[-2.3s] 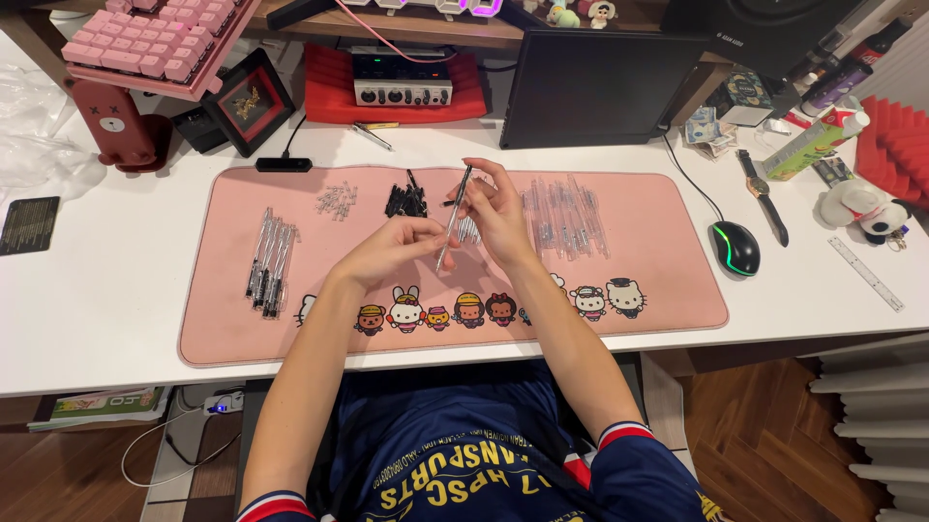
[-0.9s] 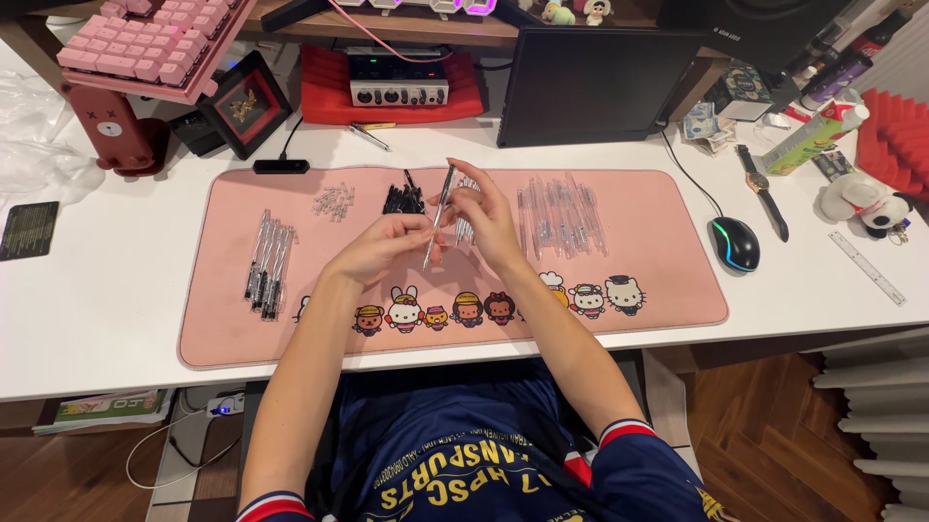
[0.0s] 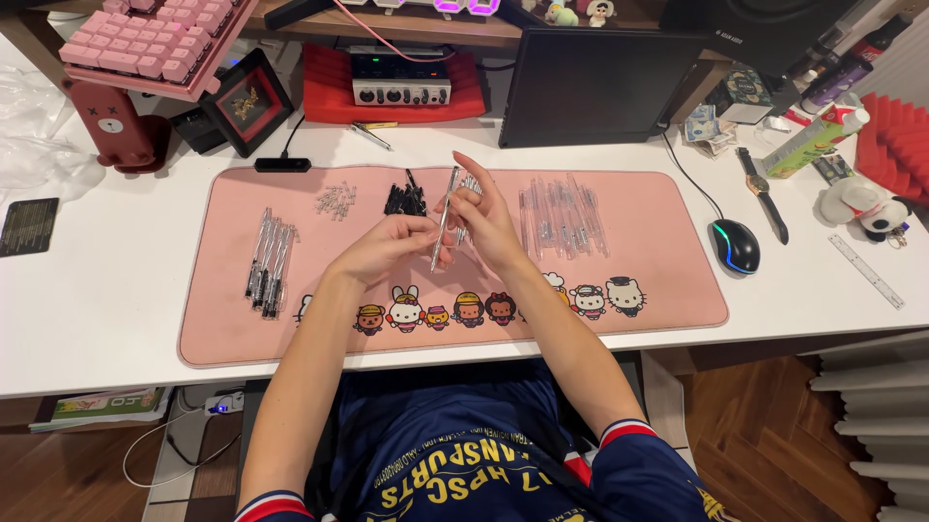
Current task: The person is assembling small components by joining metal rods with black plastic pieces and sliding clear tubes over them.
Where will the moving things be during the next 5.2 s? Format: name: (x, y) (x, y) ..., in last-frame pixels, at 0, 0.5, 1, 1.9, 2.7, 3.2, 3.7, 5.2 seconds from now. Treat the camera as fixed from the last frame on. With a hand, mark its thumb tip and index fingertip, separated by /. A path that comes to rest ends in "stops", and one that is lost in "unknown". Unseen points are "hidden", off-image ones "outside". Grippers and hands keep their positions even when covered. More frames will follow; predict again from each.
clear pen with black end: (444, 219) (446, 218) (444, 213) (418, 200) (419, 216) (416, 203) (428, 200) (426, 203)
left hand: (440, 233)/(450, 244) (441, 236)/(450, 247) (437, 231)/(453, 232) (387, 183)/(402, 175) (397, 194)/(415, 194) (390, 188)/(407, 184) (427, 212)/(434, 192) (397, 189)/(414, 185)
right hand: (452, 197)/(457, 154) (450, 200)/(457, 155) (452, 194)/(460, 153) (432, 229)/(424, 200) (435, 274)/(416, 218) (440, 236)/(421, 205) (467, 185)/(449, 185) (484, 225)/(433, 202)

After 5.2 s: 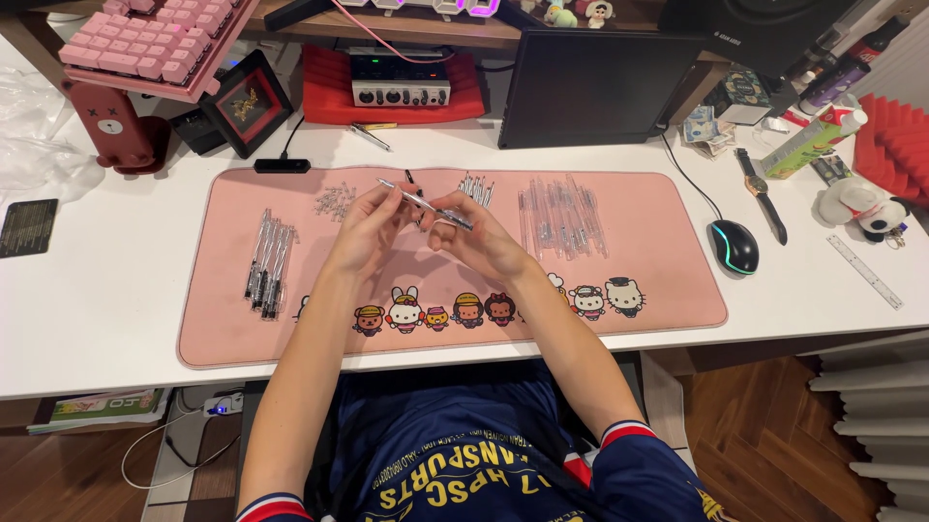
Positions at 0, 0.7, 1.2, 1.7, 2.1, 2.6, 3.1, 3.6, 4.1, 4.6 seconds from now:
clear pen with black end: (425, 204) (436, 192) (445, 196) (401, 187) (252, 184) (251, 211) (250, 236) (249, 257) stops
left hand: (397, 190)/(413, 187) (408, 195)/(418, 184) (423, 208)/(428, 192) (384, 178)/(396, 172) (254, 178)/(248, 180) (250, 233)/(245, 231) (334, 212)/(333, 212) (499, 264)/(494, 264) (467, 234)/(460, 239) (468, 234)/(461, 240)
right hand: (483, 226)/(433, 204) (468, 192)/(449, 184) (465, 188)/(450, 186) (451, 203)/(437, 193) (452, 203)/(440, 198) (458, 200)/(444, 192) (476, 185)/(465, 184) (492, 186)/(499, 198) (539, 212)/(559, 214) (551, 201)/(560, 206)

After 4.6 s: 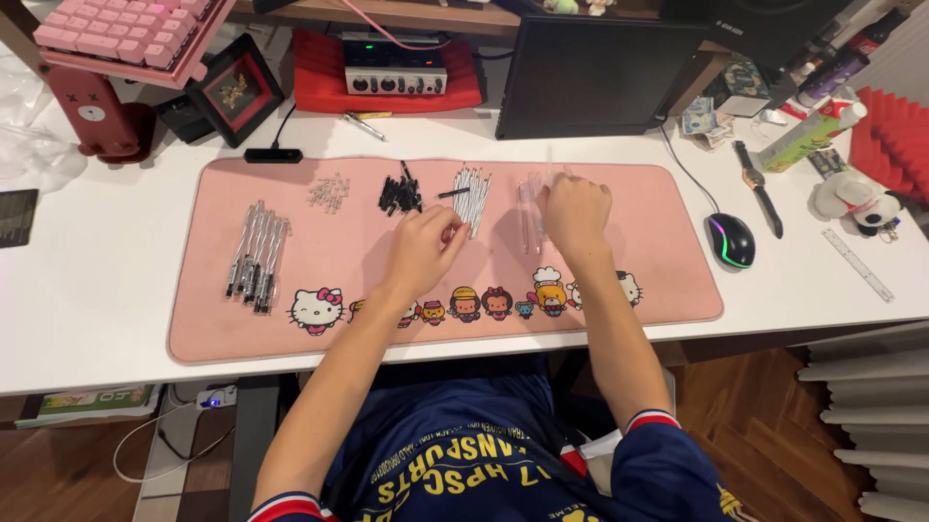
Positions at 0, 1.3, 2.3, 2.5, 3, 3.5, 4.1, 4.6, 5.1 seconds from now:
clear plastic pen barrel: hidden (177, 198) (254, 205) (263, 199) (324, 180) (374, 157) (367, 161) (389, 168) (394, 171)
tiny metal spring: hidden hidden hidden hidden hidden (478, 147) (485, 149) (461, 162) (455, 166)
left hand: (467, 228)/(459, 234) (169, 207)/(202, 207) (251, 205)/(276, 213) (259, 204)/(284, 215) (327, 187)/(343, 200) (375, 166)/(390, 166) (371, 164)/(379, 154) (392, 171)/(394, 163) (398, 173)/(400, 163)
right hand: (550, 193)/(560, 199) (292, 244)/(292, 222) (305, 245)/(299, 233) (290, 252)/(290, 237) (379, 234)/(372, 224) (484, 154)/(483, 143) (497, 146)/(489, 147) (470, 159)/(462, 162) (464, 161)/(458, 166)

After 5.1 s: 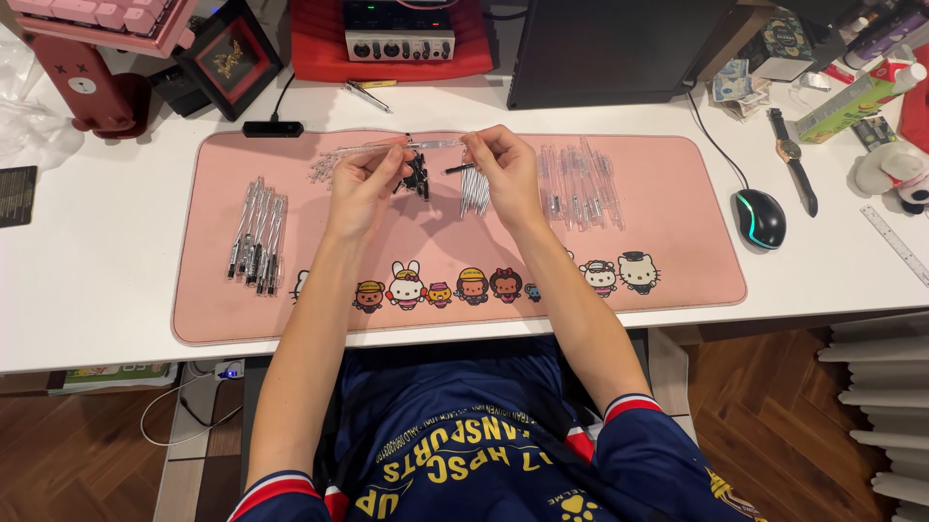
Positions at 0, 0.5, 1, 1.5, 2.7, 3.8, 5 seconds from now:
clear plastic pen barrel: (395, 146) (410, 155) (364, 138) (360, 129) (369, 132) (383, 139) (369, 133)
black plastic pen plunger: (460, 168) (460, 168) (460, 168) (460, 168) (467, 96) (469, 136) (430, 240)
left hand: (398, 149)/(401, 137) (411, 159)/(415, 147) (360, 141)/(370, 127) (355, 139)/(365, 122) (365, 139)/(376, 130) (385, 144)/(388, 138) (369, 137)/(374, 135)
right hand: (470, 135)/(464, 141) (470, 139)/(469, 151) (498, 125)/(467, 145) (454, 165)/(453, 154) (467, 100)/(470, 97) (492, 134)/(496, 127) (447, 244)/(447, 232)

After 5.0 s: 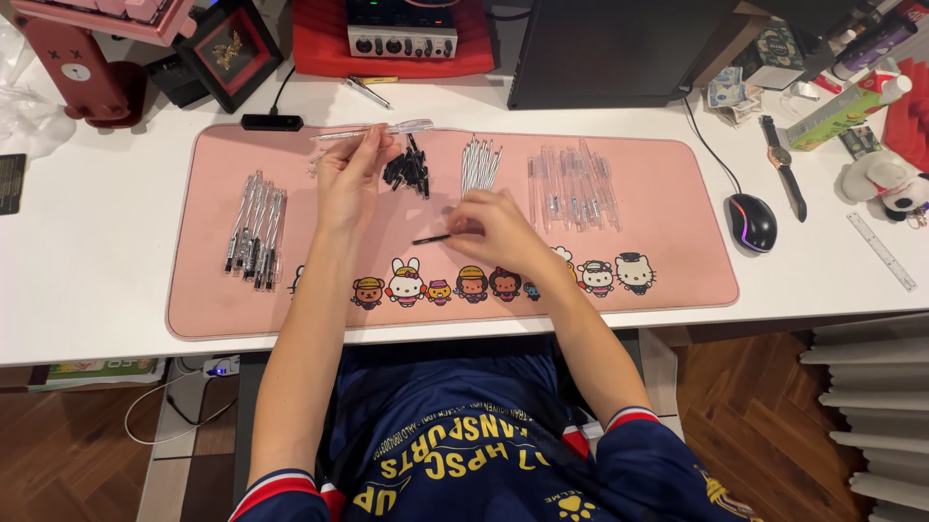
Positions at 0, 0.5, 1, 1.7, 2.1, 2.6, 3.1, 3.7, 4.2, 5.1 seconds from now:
clear plastic pen barrel: (373, 130) (375, 132) (377, 132) (379, 131) (377, 132) (379, 134) (385, 136) (403, 150) (422, 158) (433, 164)
thin silvery pen refill rod: hidden hidden hidden (477, 126) (482, 137) (478, 143) (479, 143) (463, 155) (441, 161) hidden
left hand: (373, 134)/(378, 133) (375, 134)/(380, 128) (377, 134)/(380, 129) (376, 134)/(380, 133) (379, 134)/(385, 129) (382, 136)/(386, 133) (388, 137)/(392, 133) (417, 153)/(421, 148) (428, 162)/(430, 153) (434, 167)/(437, 159)
right hand: (449, 243)/(449, 232) (484, 209)/(501, 216) (490, 209)/(501, 212) (508, 160)/(502, 158) (523, 145)/(518, 143) (521, 149)/(517, 146) (519, 151)/(517, 147) (506, 155)/(500, 151) (493, 160)/(478, 156) (494, 158)/(446, 167)

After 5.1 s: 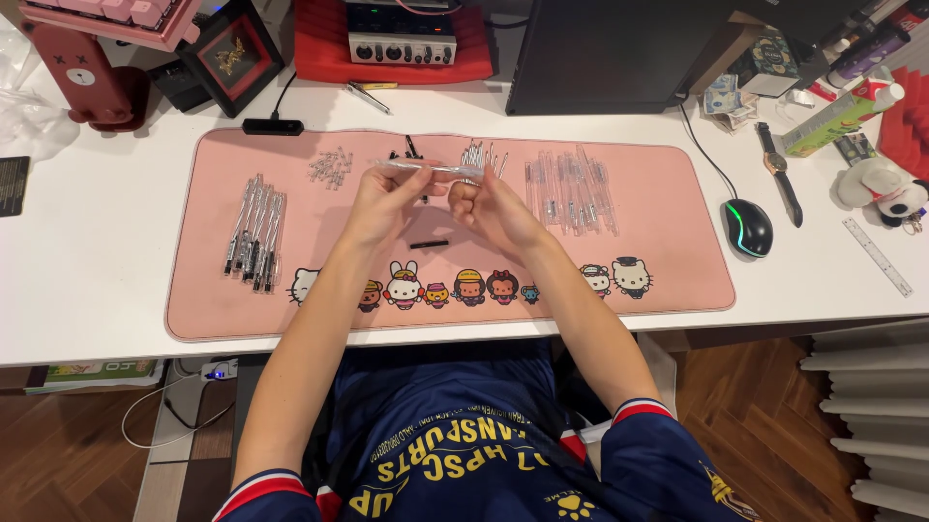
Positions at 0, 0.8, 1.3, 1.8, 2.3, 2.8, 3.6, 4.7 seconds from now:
clear plastic pen barrel: (431, 168) (383, 139) (380, 139) (393, 143) (396, 148) (400, 149) (420, 162) (420, 164)
black plastic pen plunger: (430, 244) (427, 249) (430, 242) (465, 179) (481, 154) (481, 153) (468, 164) (463, 169)
left hand: (432, 171)/(435, 163) (376, 145)/(383, 141) (374, 144)/(381, 141) (389, 150)/(393, 144) (397, 150)/(403, 143) (403, 154)/(407, 146) (427, 167)/(427, 160) (428, 169)/(429, 163)
right hand: (492, 162)/(444, 171) (432, 249)/(440, 242) (433, 242)/(442, 238) (481, 174)/(475, 166) (508, 157)/(504, 149) (509, 155)/(506, 147) (490, 164)/(487, 156) (483, 173)/(481, 163)

